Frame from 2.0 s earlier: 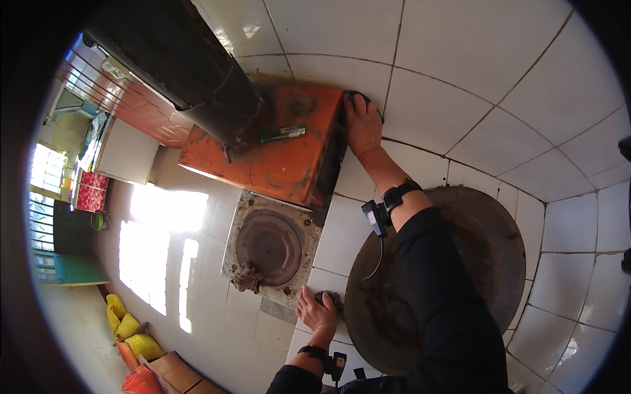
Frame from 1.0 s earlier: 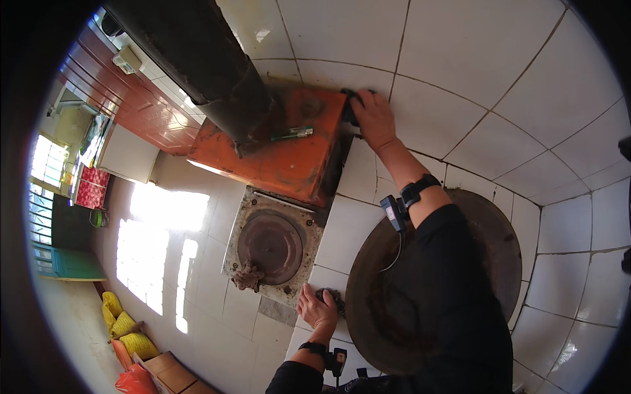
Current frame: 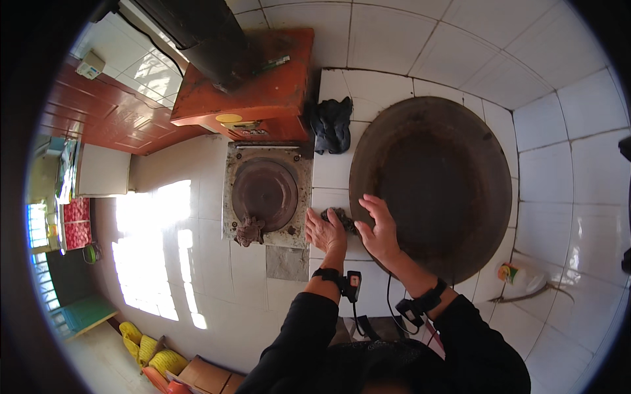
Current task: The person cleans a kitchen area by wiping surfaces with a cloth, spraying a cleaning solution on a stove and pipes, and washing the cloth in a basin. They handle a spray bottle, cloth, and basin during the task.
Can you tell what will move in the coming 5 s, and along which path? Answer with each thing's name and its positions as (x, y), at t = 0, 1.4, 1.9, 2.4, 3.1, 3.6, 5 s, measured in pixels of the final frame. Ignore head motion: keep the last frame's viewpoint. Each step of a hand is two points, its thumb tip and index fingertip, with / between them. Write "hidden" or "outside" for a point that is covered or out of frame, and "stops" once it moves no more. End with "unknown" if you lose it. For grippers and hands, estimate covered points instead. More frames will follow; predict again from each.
steel wool scourer: (341, 220) (330, 222) (391, 303) (464, 334) (407, 316) (358, 296) (358, 296)
brown rag: (249, 230) (249, 230) (249, 230) (249, 230) (249, 230) (249, 230) (454, 322)
left hand: (331, 210)/(307, 209) (332, 240)/(335, 223) (380, 312)/(396, 301) (446, 339)/(447, 316) (397, 322)/(393, 321) (278, 251)/(269, 247) (445, 348)/(433, 349)
right hand: (361, 223)/(364, 202) (453, 326)/(456, 322) (458, 332)/(461, 326) (458, 334)/(465, 322) (405, 330)/(410, 306) (412, 316)/(413, 304) (488, 346)/(490, 330)

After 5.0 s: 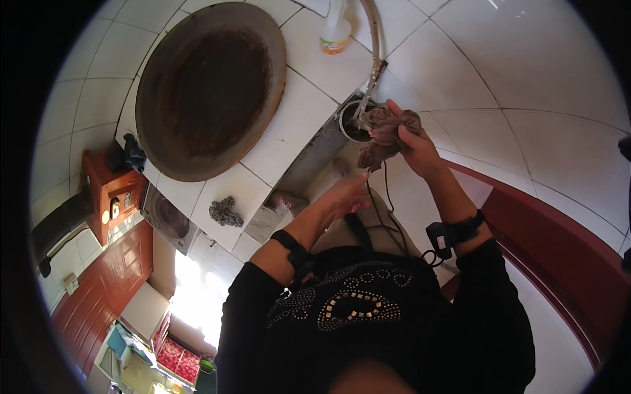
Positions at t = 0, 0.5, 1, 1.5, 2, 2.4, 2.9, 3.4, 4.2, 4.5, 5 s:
brown rag: (388, 135) (412, 106) (351, 166) (386, 134) (348, 142) (348, 138) (363, 140) (414, 109) (328, 99) (317, 101) (282, 168)
left hand: (362, 176)/(364, 186) (376, 178)/(376, 197) (379, 186)/(380, 208) (361, 201)/(371, 207) (344, 176)/(336, 197) (354, 187)/(336, 160) (194, 206)/(226, 236) (203, 237)/(229, 249) (284, 218)/(284, 210) (240, 223)/(229, 220) (239, 214)/(217, 212)
right hand: (397, 127)/(384, 108) (464, 103)/(437, 81) (389, 194)/(377, 174) (420, 163)/(412, 154) (402, 179)/(390, 170) (391, 172)/(381, 159) (399, 167)/(389, 157) (440, 83)/(427, 86) (348, 74)/(332, 74) (312, 116)/(321, 95) (272, 180)/(259, 171)

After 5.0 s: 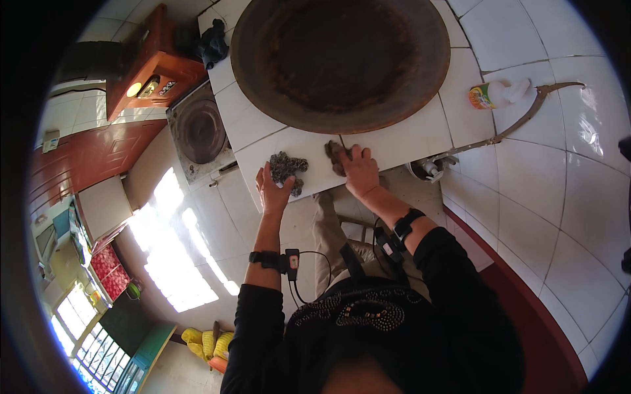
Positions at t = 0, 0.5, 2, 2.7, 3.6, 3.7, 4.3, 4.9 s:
dark cloth: (213, 43) (213, 43) (213, 43) (213, 43) (213, 43) (213, 43) (213, 43) (226, 43)
brown rag: (338, 156) (396, 194) (366, 172) (313, 165) (225, 150) (226, 143) (247, 129) (247, 129)
left hand: (293, 179)/(267, 163) (277, 189)/(263, 182) (231, 193)/(230, 182) (206, 235)/(210, 231) (206, 101)/(213, 109) (218, 96)/(223, 104) (224, 82)/(234, 92) (214, 81)/(228, 95)
right hand: (349, 167)/(343, 152) (398, 199)/(390, 192) (385, 161)/(381, 134) (329, 160)/(317, 135) (248, 128)/(232, 124) (245, 120)/(234, 123) (236, 110)/(235, 91) (216, 64)/(215, 60)

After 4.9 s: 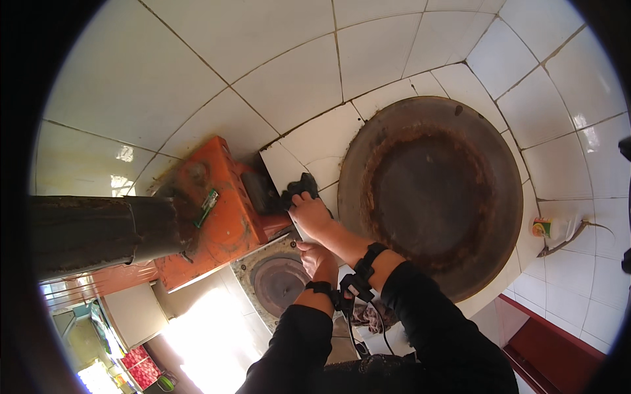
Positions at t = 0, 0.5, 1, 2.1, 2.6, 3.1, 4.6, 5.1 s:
dark cloth: (301, 190) (377, 91) (274, 138) (253, 154) (282, 140) (279, 132) stops
white spray bottle: (552, 229) (552, 229) (552, 229) (552, 229) (552, 229) (552, 229) (489, 226) (273, 180)
right hand: (300, 223)/(295, 216) (383, 83)/(392, 79) (274, 126)/(274, 113) (264, 153)/(254, 143) (291, 146)/(286, 128) (476, 211)/(480, 203) (490, 206)/(490, 158) (248, 163)/(250, 153)

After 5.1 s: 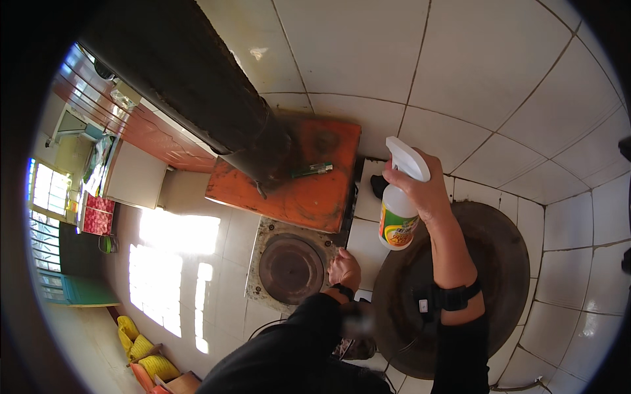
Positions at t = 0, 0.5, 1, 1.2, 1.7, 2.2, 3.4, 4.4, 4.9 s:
white spray bottle: (399, 202) (379, 170) (372, 170) (362, 166) (359, 165) (368, 167) (347, 155) (302, 110) (313, 77)
right hand: (387, 174)/(392, 167) (355, 147)/(364, 140) (349, 150)/(351, 137) (340, 151)/(341, 135) (335, 153)/(333, 139) (345, 153)/(346, 141) (328, 144)/(327, 130) (307, 123)/(306, 109) (295, 81)/(303, 66)

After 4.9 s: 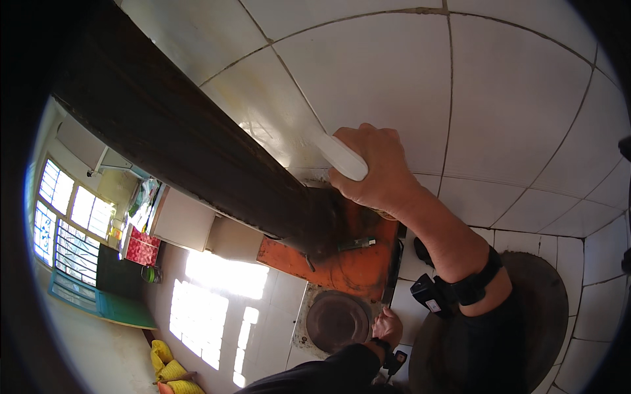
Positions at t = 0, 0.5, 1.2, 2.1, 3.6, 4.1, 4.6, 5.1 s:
white spray bottle: (350, 167) (354, 169) (318, 155) (327, 181) (430, 243) (378, 192) (301, 75) (350, 22)
left hand: (387, 308)/(387, 314) (386, 306)/(386, 315) (389, 315)/(383, 319) (388, 316)/(383, 318) (384, 307)/(382, 316) (387, 305)/(386, 312) (394, 305)/(393, 312) (397, 330)/(401, 327)
right hand: (333, 175)/(339, 158) (318, 150)/(324, 133) (322, 177)/(321, 155) (343, 202)/(339, 186) (414, 227)/(413, 214) (353, 181)/(349, 161) (254, 20)/(263, 1) outside

